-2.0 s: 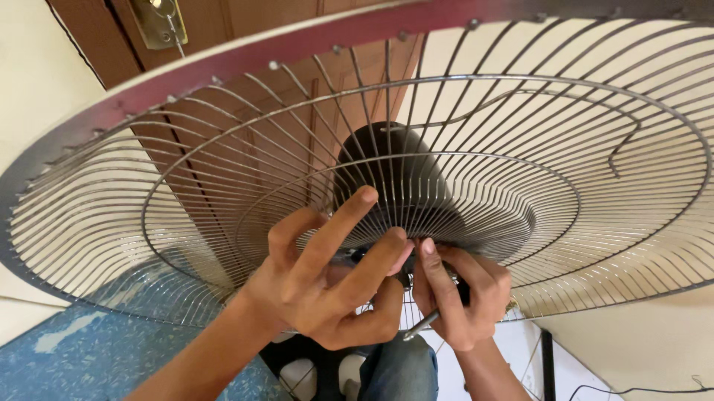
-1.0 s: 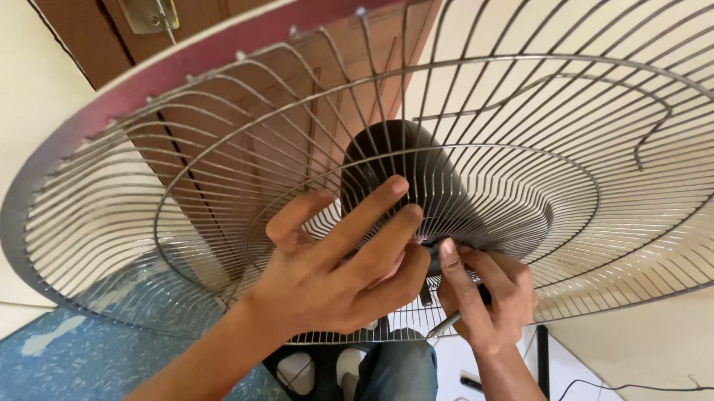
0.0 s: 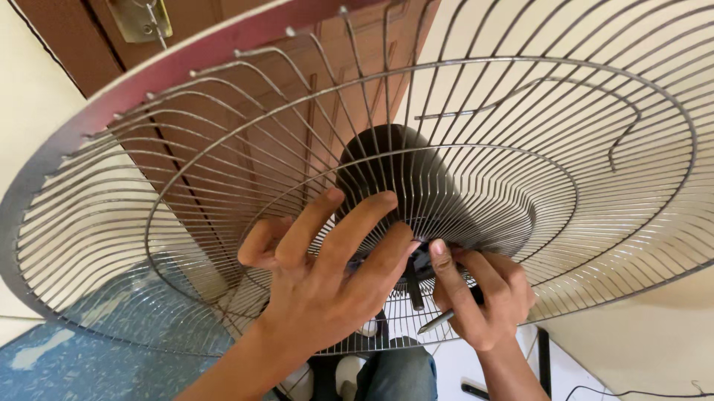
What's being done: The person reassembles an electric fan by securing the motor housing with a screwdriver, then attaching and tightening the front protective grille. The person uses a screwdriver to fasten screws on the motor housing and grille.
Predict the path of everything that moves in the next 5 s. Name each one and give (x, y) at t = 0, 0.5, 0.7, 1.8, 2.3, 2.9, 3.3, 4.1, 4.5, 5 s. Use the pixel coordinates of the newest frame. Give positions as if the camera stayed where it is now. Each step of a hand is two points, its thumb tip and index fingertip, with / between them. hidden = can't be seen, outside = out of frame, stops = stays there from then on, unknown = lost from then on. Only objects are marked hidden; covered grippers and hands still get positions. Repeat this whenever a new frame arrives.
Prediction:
black-handled screwdriver: (451, 312) (446, 316) (448, 318) (454, 348) (496, 364) (496, 381) (476, 383) (482, 365) (482, 354) (482, 350)
round wire fan grille: (399, 212) (399, 213) (399, 215) (403, 240) (414, 274) (417, 296) (423, 296) (424, 267) (417, 261) (418, 256)
left hand: (404, 243)/(403, 232) (402, 245)/(393, 241) (397, 254)/(391, 243) (408, 270)/(393, 267) (414, 314)/(413, 310) (395, 333)/(392, 326) (404, 322)/(382, 301) (421, 309)/(407, 298) (420, 299)/(405, 294) (419, 290)/(406, 290)
right hand: (451, 253)/(435, 244) (439, 250)/(433, 247) (442, 255)/(434, 248) (440, 284)/(439, 276) (440, 314)/(462, 307) (445, 333)/(467, 336) (445, 317)/(454, 323) (445, 305)/(446, 307) (441, 305)/(446, 301) (446, 297)/(447, 295)

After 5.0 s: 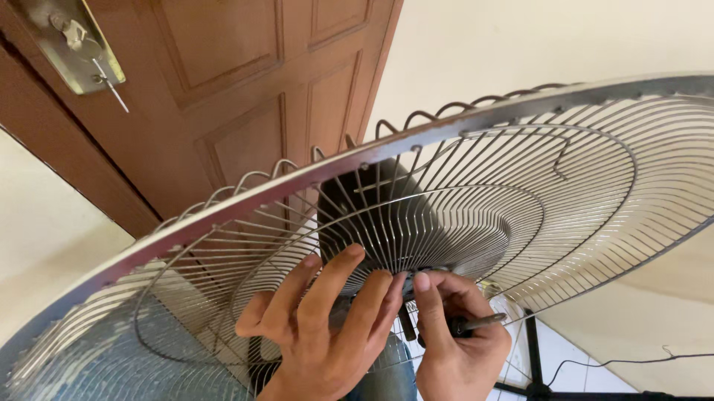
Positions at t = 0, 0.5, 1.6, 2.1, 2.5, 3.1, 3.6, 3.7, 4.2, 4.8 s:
round wire fan grille: (393, 243) (395, 243) (392, 239) (393, 239) (392, 239) (388, 234) stops
left hand: (395, 275)/(381, 277) (396, 279)/(390, 276) (401, 287)/(403, 278) (399, 285)/(396, 281) (401, 281)/(391, 280) (397, 271)/(379, 275) (386, 270)/(364, 275) (386, 271)/(361, 278) (385, 279)/(360, 280) (394, 272)/(368, 277)

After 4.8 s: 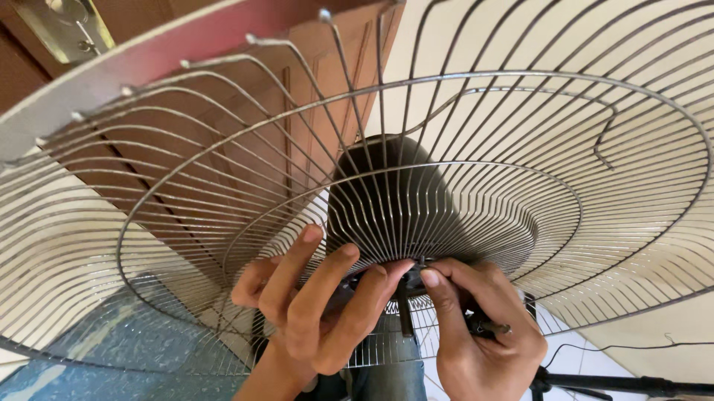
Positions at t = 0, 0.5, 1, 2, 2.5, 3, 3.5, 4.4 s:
black-handled screwdriver: (481, 325) (489, 322) (484, 318) (493, 332) (468, 339) (483, 340) (481, 341) (481, 325)
left hand: (409, 268)/(382, 274) (405, 277)/(404, 274) (402, 276)/(418, 295) (412, 273)/(410, 283) (412, 273)/(410, 279) (419, 276)/(409, 279) (418, 278)/(412, 279) (417, 272)/(405, 263)
right hand: (427, 274)/(436, 265) (436, 270)/(442, 270) (437, 270)/(442, 271) (460, 329)/(463, 300) (455, 348)/(465, 312) (472, 349)/(479, 311) (471, 346)/(479, 309) (473, 334)/(473, 302)

